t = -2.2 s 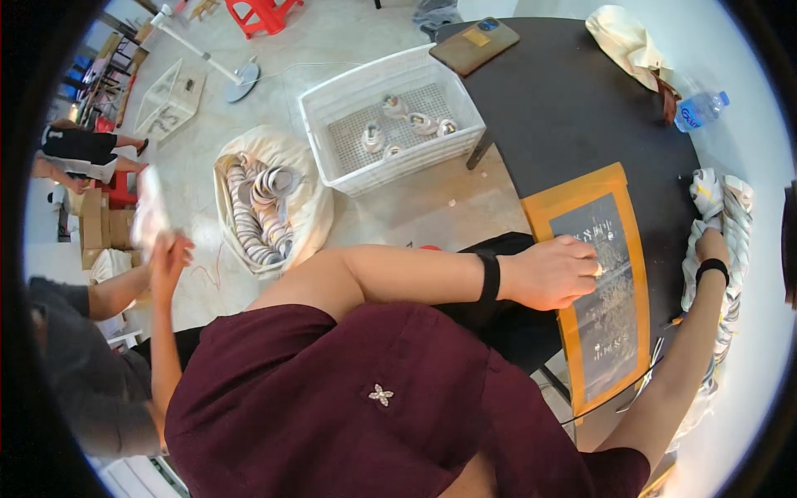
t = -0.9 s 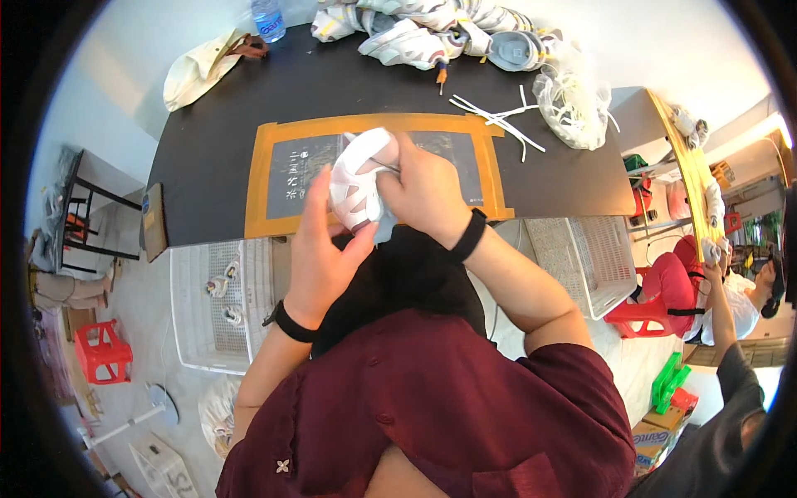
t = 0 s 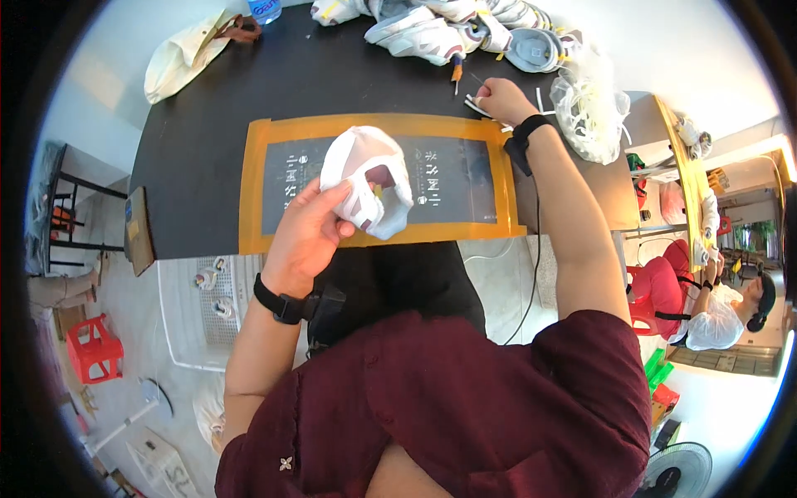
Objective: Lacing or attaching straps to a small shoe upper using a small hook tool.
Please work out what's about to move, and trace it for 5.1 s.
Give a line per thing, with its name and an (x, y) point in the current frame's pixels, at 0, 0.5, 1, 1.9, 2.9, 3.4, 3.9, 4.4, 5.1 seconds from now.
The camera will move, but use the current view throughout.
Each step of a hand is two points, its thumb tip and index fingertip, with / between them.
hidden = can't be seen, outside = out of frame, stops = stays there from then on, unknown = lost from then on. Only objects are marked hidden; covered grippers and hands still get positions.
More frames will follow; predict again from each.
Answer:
white and pink shoe upper: (367, 181) (373, 185) (380, 194) (374, 189) (359, 182) (350, 184) (357, 196) (349, 190) (345, 190)
flat white shoelace: (477, 106) (481, 113) (392, 205) (386, 210) (359, 195) hidden hidden hidden hidden
green-handled hook tool: (478, 82) (495, 80) (432, 173) (418, 181) (371, 181) (362, 185) (353, 190) hidden hidden
left hand: (343, 182)/(353, 168) (355, 192)/(360, 174) (381, 210)/(380, 194) (381, 204)/(373, 189) (358, 190)/(354, 178) (342, 186)/(349, 182) (342, 187)/(349, 181) (340, 189)/(348, 185) (335, 186)/(341, 180)
right hand: (478, 98)/(483, 98) (479, 99)/(479, 98) (407, 194)/(405, 189) (407, 192)/(412, 183) (405, 199)/(383, 188) (358, 194)/(356, 187) (363, 191)/(356, 185) (360, 199)/(353, 191) (354, 194)/(345, 187)

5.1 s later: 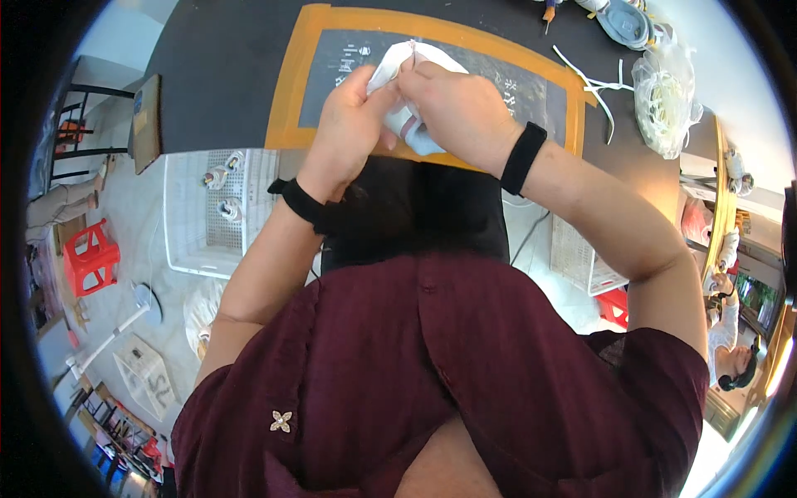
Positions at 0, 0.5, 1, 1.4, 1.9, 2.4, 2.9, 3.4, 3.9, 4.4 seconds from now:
right hand: (415, 101)/(405, 92) (425, 81)/(421, 83) (422, 97)/(415, 95) (414, 99)/(412, 96) (432, 96)/(419, 92) (430, 98)/(419, 93) stops

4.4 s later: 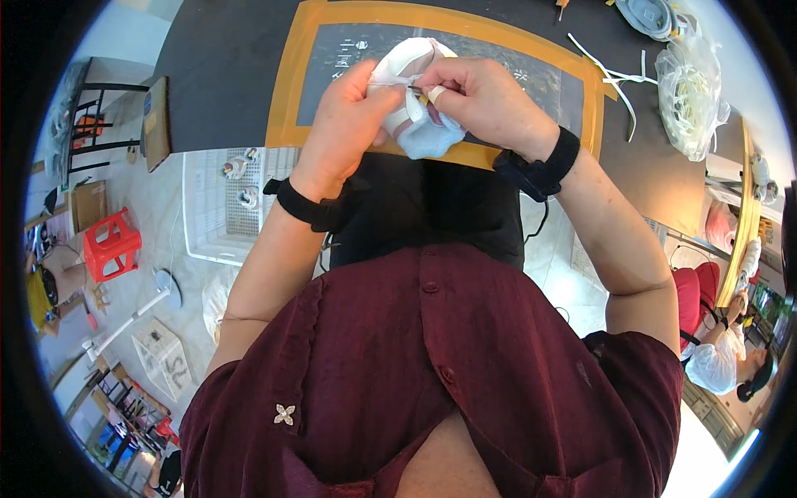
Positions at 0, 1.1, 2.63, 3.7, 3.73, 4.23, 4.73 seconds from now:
white and pink shoe upper: (415, 96) (414, 104) (412, 108) (443, 200) (442, 198) (455, 207) (401, 155)
flat white shoelace: (405, 85) hidden hidden (450, 200) (449, 198) (465, 168) (436, 223)
green-handled hook tool: (417, 90) hidden hidden (471, 200) (467, 197) (498, 170) (525, 147)
left hand: (400, 88)/(405, 83) (400, 97)/(405, 89) (402, 100)/(405, 98) (411, 217)/(441, 221) (413, 217)/(444, 220) (405, 240)/(436, 236) (379, 201)/(380, 167)
right hand: (433, 98)/(422, 93) (417, 97)/(416, 92) (418, 106)/(420, 101) (476, 219)/(459, 193) (475, 216)/(461, 190) (507, 135)/(501, 129) (535, 160)/(518, 143)

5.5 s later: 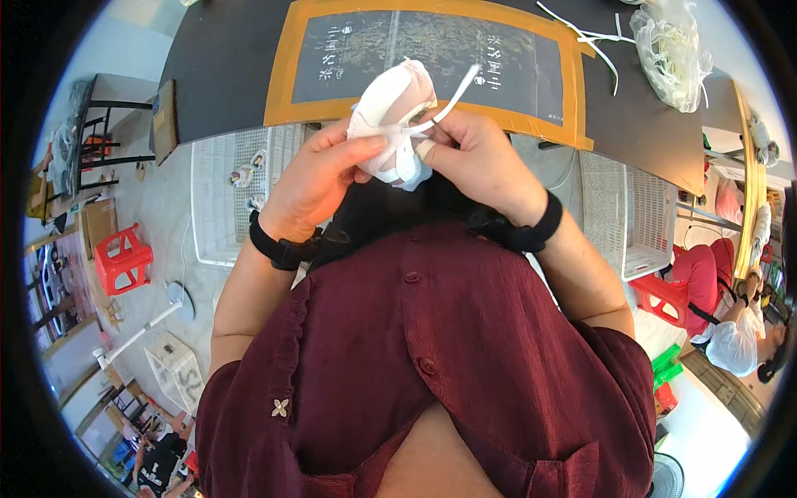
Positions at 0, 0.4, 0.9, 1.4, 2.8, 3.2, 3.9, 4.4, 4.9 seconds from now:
white and pink shoe upper: (394, 122) (386, 112) (382, 112) (406, 142) (393, 125) (387, 128) (386, 131) (390, 143) (325, 21)
flat white shoelace: (426, 126) (410, 112) (399, 108) (401, 143) (405, 134) (402, 140) (394, 148) (450, 188) (396, 85)
green-handled hook tool: (445, 133) (493, 107) (510, 88) (429, 137) (497, 142) (513, 133) (540, 117) (459, 73) (433, 23)
left hand: (374, 135)/(389, 126) (346, 100)/(363, 93) (337, 96)/(358, 89) (389, 140)/(405, 136) (346, 122)/(360, 92) (338, 126)/(353, 93) (330, 125)/(357, 93) (311, 81)/(362, 76) (328, 86)/(327, 35)
right hand: (417, 147)/(408, 136) (460, 128)/(453, 125) (509, 88)/(502, 83) (425, 148)/(439, 138) (450, 155)/(457, 153) (469, 136)/(469, 139) (503, 122)/(500, 125) (437, 98)/(430, 107) (410, 43)/(405, 53)

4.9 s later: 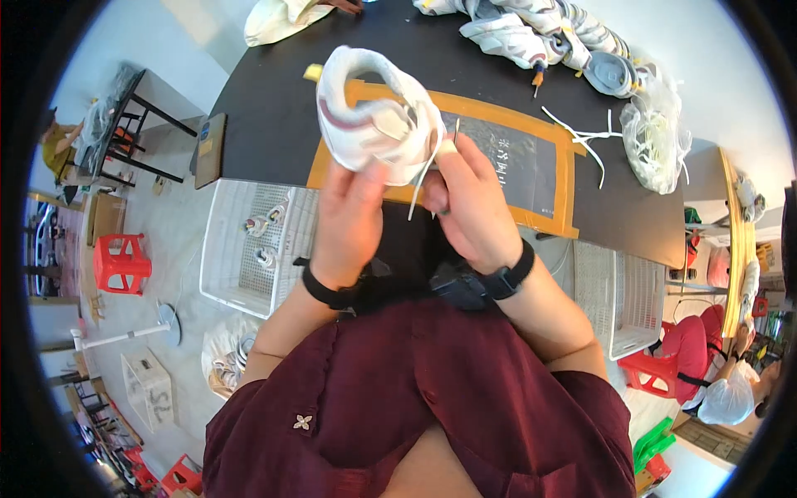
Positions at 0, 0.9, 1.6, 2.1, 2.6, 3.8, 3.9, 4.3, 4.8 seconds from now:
white and pink shoe upper: (377, 115) (441, 143) (423, 165) (421, 168) (420, 142) (427, 136) stops
flat white shoelace: (423, 177) (467, 154) (435, 182) (441, 184) (445, 155) (438, 147) (438, 146) (440, 148) (445, 159)
green-handled hook tool: (456, 129) (518, 167) (479, 183) (473, 190) (470, 163) (446, 149) (446, 149) hidden hidden
left hand: (374, 169)/(377, 127) (430, 166)/(435, 135) (419, 177)/(423, 160) (424, 190)/(419, 162) (426, 160)/(418, 135) (434, 158)/(431, 141) (434, 159)/(432, 143) (434, 161)/(433, 153) (435, 159)/(432, 156)
right hand: (437, 144)/(432, 152) (489, 159)/(482, 153) (443, 187)/(443, 178) (438, 192)/(440, 185) (476, 176)/(478, 165) (459, 171)/(457, 163) (461, 170)/(456, 162) (448, 161)/(449, 157) (446, 158)/(447, 155)

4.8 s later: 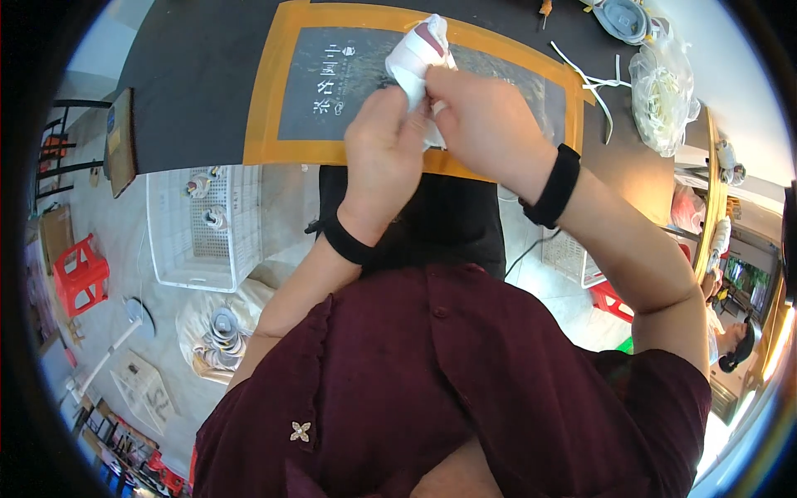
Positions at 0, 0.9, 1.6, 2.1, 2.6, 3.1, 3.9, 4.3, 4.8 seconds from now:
white and pink shoe upper: (420, 72) (437, 132) (431, 142) (426, 144) (422, 148) (423, 146) (419, 105) (434, 91) (426, 99)
flat white shoelace: (439, 108) (456, 146) (444, 139) (449, 135) (436, 153) (436, 154) (443, 93) (459, 82) (454, 88)
green-handled hook tool: hidden (498, 118) (498, 117) (511, 116) (464, 120) (476, 110) (508, 120) (500, 129) (479, 153)
left hand: (425, 108)/(421, 103) (418, 124)/(431, 92) (416, 135)/(416, 105) (411, 135)/(415, 108) (412, 144)/(410, 107) (407, 141)/(414, 114) (369, 44)/(410, 45) (410, 136)/(410, 126) (414, 129)/(423, 110)
right hand: (439, 105)/(440, 99) (470, 127)/(456, 115) (479, 122)/(483, 112) (496, 134)/(488, 116) (446, 150)/(438, 139) (459, 138)/(452, 137) (476, 148)/(480, 131) (466, 136)/(474, 122) (444, 158)/(446, 115)

